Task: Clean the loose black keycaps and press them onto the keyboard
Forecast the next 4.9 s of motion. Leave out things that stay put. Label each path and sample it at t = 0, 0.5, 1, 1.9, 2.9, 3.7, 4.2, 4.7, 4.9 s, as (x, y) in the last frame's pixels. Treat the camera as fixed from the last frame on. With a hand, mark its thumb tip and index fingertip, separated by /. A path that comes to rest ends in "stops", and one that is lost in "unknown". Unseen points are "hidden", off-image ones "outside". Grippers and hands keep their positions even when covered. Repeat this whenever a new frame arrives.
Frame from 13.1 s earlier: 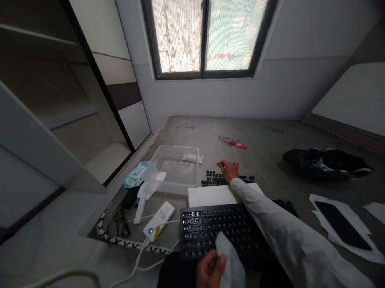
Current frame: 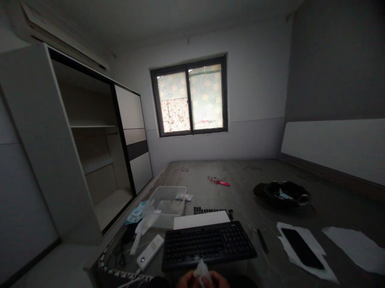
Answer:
white cleaning wipe: hidden hidden (201, 273) (202, 268) (206, 268) (205, 270) (202, 271) (196, 272) (189, 274)
black keycap: hidden hidden hidden hidden (223, 258) (220, 259) (215, 259) (211, 269) (203, 272)

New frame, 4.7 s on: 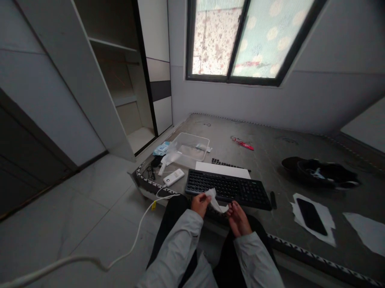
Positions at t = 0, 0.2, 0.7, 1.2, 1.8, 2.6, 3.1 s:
white cleaning wipe: (215, 202) (209, 202) (201, 198) stops
black keycap: (230, 205) (222, 205) (211, 183) (200, 172) stops
left hand: (211, 197)/(211, 194) (205, 195)/(205, 193) (197, 192)/(198, 190) stops
right hand: (234, 206)/(233, 203) (224, 207)/(225, 204) (212, 183)/(214, 182) (200, 172)/(201, 172) stops

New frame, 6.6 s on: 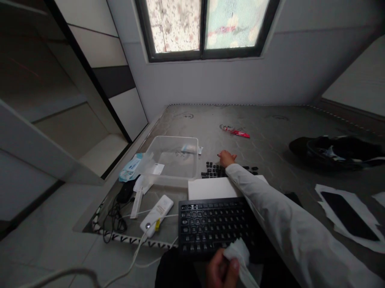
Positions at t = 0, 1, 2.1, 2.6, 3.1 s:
white cleaning wipe: (241, 260) outside outside outside outside
left hand: (232, 263)/(226, 249) outside outside outside outside
right hand: (220, 156)/(220, 156) outside outside outside outside

